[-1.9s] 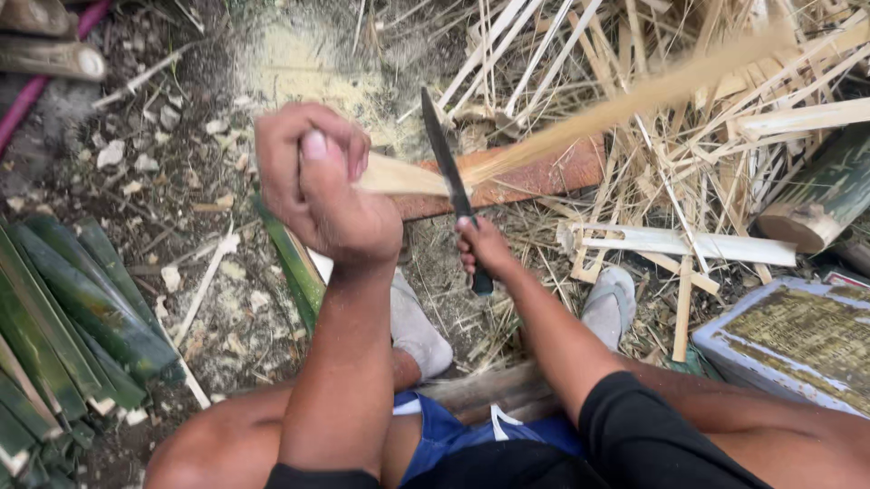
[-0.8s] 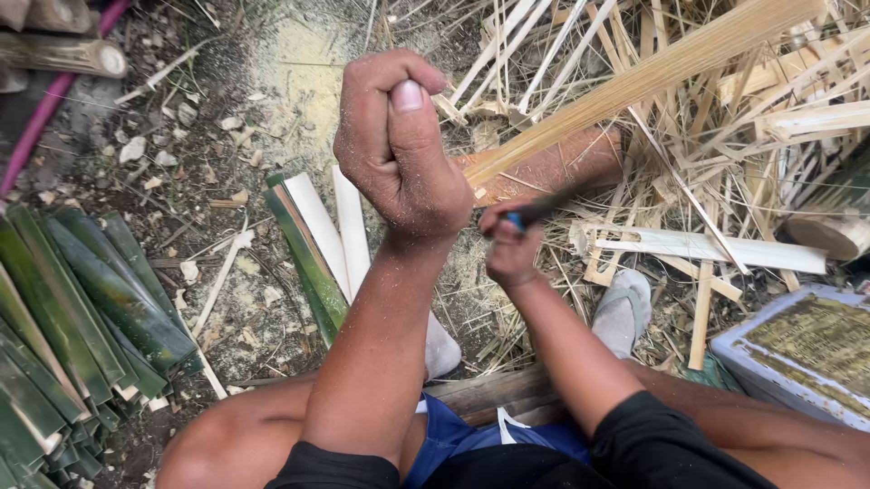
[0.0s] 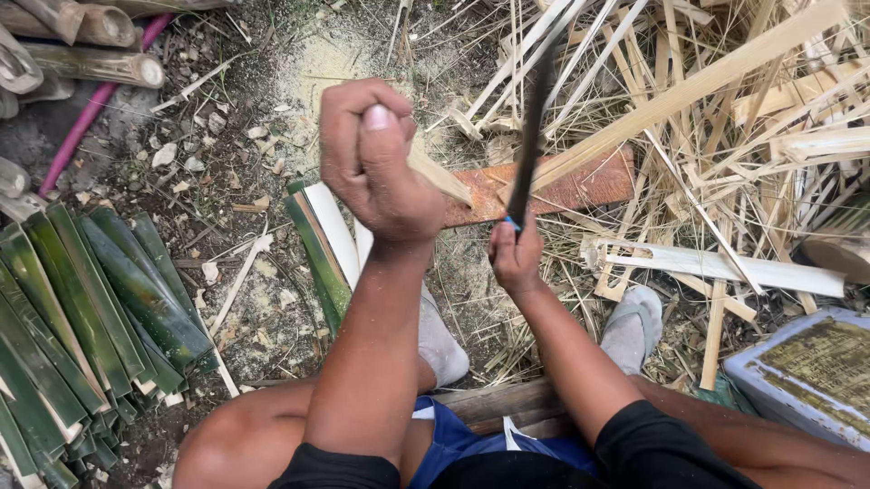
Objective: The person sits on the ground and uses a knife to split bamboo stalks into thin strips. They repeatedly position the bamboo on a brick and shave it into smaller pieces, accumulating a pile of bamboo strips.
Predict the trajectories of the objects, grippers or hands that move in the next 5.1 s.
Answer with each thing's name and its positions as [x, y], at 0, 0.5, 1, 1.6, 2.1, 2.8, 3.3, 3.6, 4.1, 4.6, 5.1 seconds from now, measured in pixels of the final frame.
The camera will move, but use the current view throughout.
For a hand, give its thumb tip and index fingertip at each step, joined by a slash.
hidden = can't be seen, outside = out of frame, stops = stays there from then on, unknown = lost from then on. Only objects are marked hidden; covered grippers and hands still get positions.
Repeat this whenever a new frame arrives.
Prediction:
long knife with dark handle: [531, 136] [481, 234] [398, 213] [470, 231] [480, 223] [457, 199] [409, 179] [476, 236] [527, 236] [583, 196] [494, 235]
green-backed bamboo slat: [430, 168] [346, 199] [368, 242] [364, 230] [371, 251] [388, 244] [333, 220] [378, 236] [384, 213] [447, 209] [378, 214]
long pale bamboo strip: [680, 98] [669, 141] stops
left hand: [379, 116]/[403, 116] [200, 148]/[225, 137] [291, 227]/[310, 229] [293, 199]/[309, 211] [293, 201]/[310, 211] [348, 228]/[349, 210] [366, 196]/[329, 199] [356, 190]/[323, 198] [315, 193]/[330, 172] [441, 182]/[456, 145] [333, 182]/[359, 152]
right hand: [499, 232]/[501, 232] [492, 279]/[509, 270] [432, 305]/[441, 281] [478, 283]/[488, 284] [484, 266]/[496, 271] [467, 270]/[475, 270] [442, 295]/[448, 289] [469, 261]/[479, 261] [528, 261]/[532, 269] [569, 251]/[574, 246] [505, 282]/[515, 265]

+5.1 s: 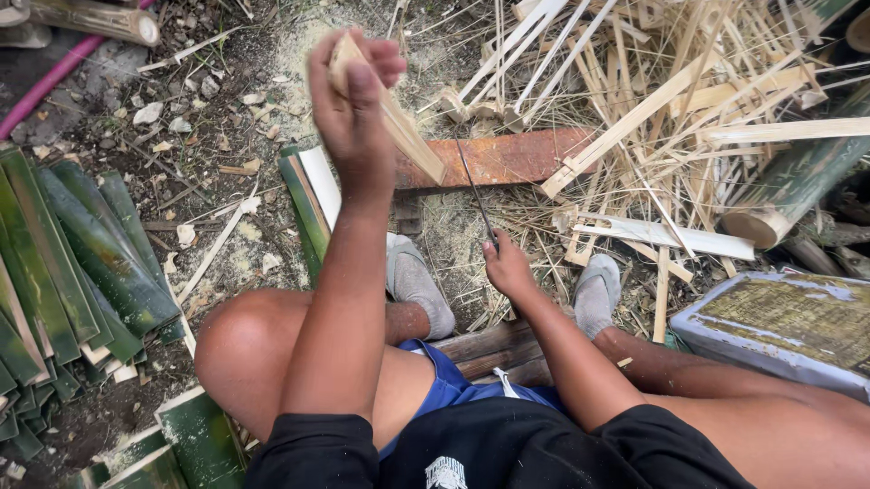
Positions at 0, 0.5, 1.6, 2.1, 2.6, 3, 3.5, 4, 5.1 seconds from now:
long knife with dark handle: [477, 200] [410, 126] [424, 141] [455, 171] [418, 114] [460, 181] [597, 197] [402, 216] [375, 208]
green-backed bamboo slat: [394, 120] [379, 111] [388, 112] [363, 94] [352, 108] [358, 109] [442, 71] [164, 288] hidden
left hand: [362, 79]/[381, 64] [321, 85]/[351, 87] [361, 87]/[355, 85] [385, 81]/[357, 82] [389, 83]/[369, 94] [382, 79]/[361, 95] [448, 130]/[427, 109] [218, 210]/[178, 185] [326, 309]/[310, 299]
right hand: [486, 242]/[495, 230] [439, 215]/[439, 204] [451, 229]/[451, 212] [461, 217]/[464, 213] [445, 222]/[442, 202] [466, 217]/[469, 212] [576, 216]/[573, 225] [425, 259]/[429, 258] [465, 291]/[471, 288]

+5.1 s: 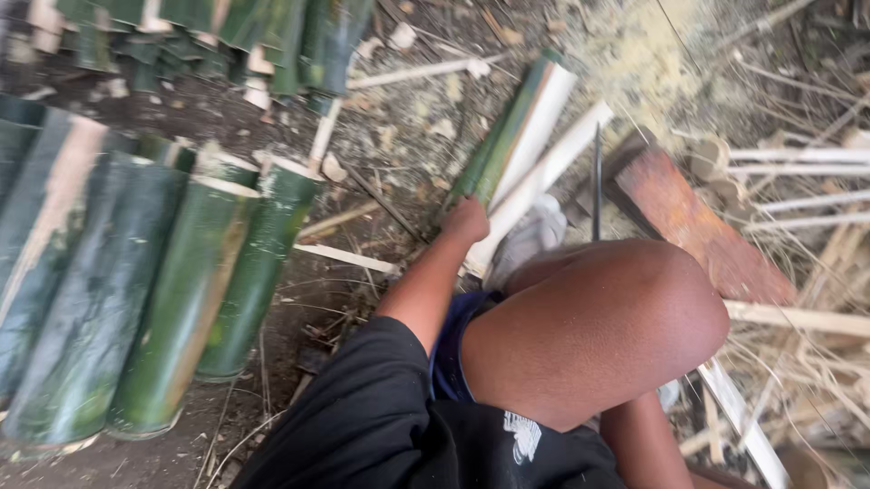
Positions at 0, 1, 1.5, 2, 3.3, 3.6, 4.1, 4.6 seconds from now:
long knife with dark handle: [597, 183] [651, 193] [677, 294] [749, 332] outside outside outside outside
green-backed bamboo slat: [541, 179] [553, 175] [661, 92] hidden [803, 312] [811, 320] [800, 322] [812, 331]
left hand: [477, 218]/[469, 196] [512, 229]/[489, 205] [630, 195]/[598, 143] unknown
right hand: [597, 316]/[600, 317] [615, 300]/[616, 305] [658, 316]/[649, 322] [722, 339]/[709, 342] [807, 426]/outside [807, 420]/outside [785, 403]/[858, 388] [804, 429]/outside

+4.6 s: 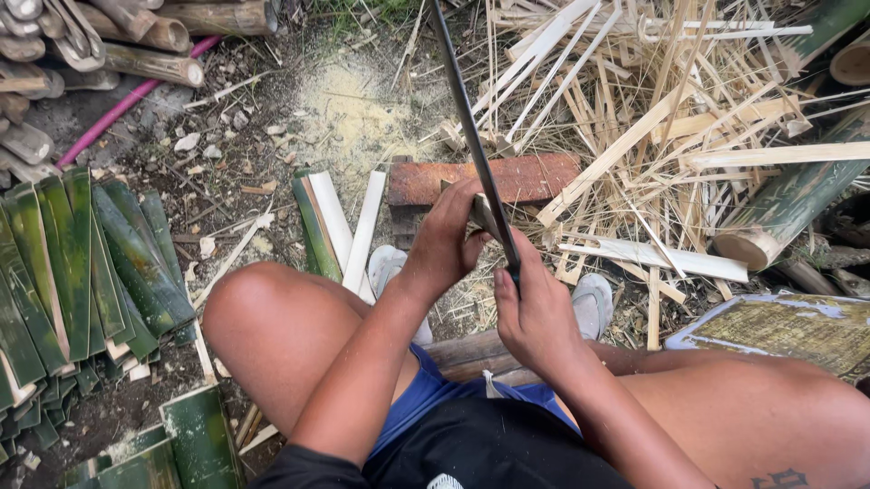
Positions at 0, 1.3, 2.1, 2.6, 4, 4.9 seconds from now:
long knife with dark handle: [473, 143] [463, 195] [439, 173] [439, 189] [478, 253] [462, 174]
green-backed bamboo slat: [480, 211] [468, 178] [441, 139] [424, 181] [465, 98] [457, 125]
left hand: [488, 232]/[486, 182] [413, 113]/[402, 120] [413, 143]/[426, 116] [382, 151]/[386, 131] [476, 73]/[476, 88] [435, 43]/[437, 64]
right hand: [504, 276]/[514, 227] [490, 227]/[497, 212] [454, 251]/[462, 253] [449, 238]/[465, 240] [478, 227]/[471, 238] [480, 237]/[482, 250]

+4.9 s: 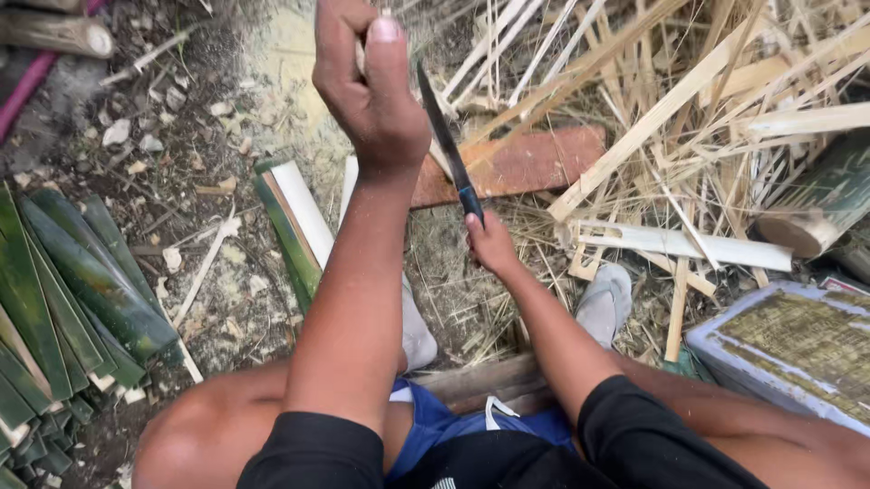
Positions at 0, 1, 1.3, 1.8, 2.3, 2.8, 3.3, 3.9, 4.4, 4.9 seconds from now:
long knife with dark handle: [447, 147] [467, 191] [682, 115] [571, 102] [535, 100] [538, 175] [391, 160] [432, 175] [414, 147] [458, 189]
green-backed bamboo slat: [428, 136] [415, 60] [418, 62] [421, 75] [462, 130] [372, 141] [366, 170] [365, 166] [382, 171] [382, 164]
left hand: [387, 28]/[394, 56] [433, 31]/[430, 52] [436, 22]/[435, 46] [438, 37]/[434, 59] [431, 34]/[428, 53] [250, 49]/[268, 36] [261, 116]/[295, 126] [276, 103]/[303, 104] [315, 95]/[326, 130] [300, 89]/[329, 109]
right hand: [473, 218]/[475, 230] [470, 218]/[480, 220] [501, 219]/[508, 200] [493, 212]/[499, 201] [493, 206]/[498, 203] [510, 232]/[517, 242] [440, 278]/[450, 252] [460, 268]/[473, 261] [447, 270]/[459, 255] [479, 263]/[492, 261]

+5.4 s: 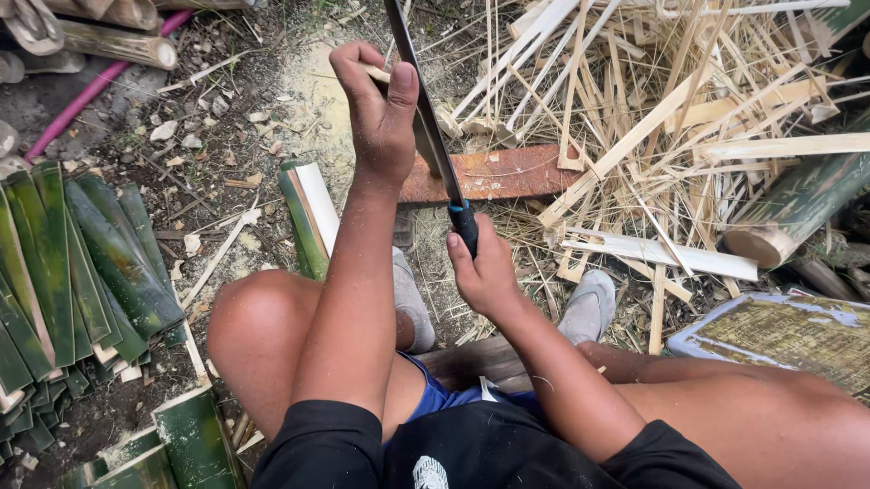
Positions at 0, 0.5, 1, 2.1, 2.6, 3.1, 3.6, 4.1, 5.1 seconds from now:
long knife with dark handle: [431, 129] [461, 179] [445, 156] [599, 169] [479, 198] [427, 147] [455, 188] [446, 139] [479, 216]
green-backed bamboo slat: [419, 122] [421, 133] [422, 132] [494, 195] [417, 142] [386, 142] [387, 125] [416, 131] [422, 138]
left hand: [401, 70]/[381, 64] [404, 68]/[378, 72] [400, 59]/[372, 74] [479, 175]/[473, 159] [399, 101]/[393, 93] [320, 98]/[339, 104] [316, 73]/[337, 81] [361, 58]/[390, 74] [398, 79]/[383, 80]
right hand: [457, 240]/[465, 235] [473, 246]/[484, 249] [455, 237]/[464, 231] [565, 236]/[567, 245] [492, 255]/[502, 242] [445, 232]/[458, 219] [473, 256]/[486, 254] [466, 241]/[477, 236] [484, 260]/[497, 262]

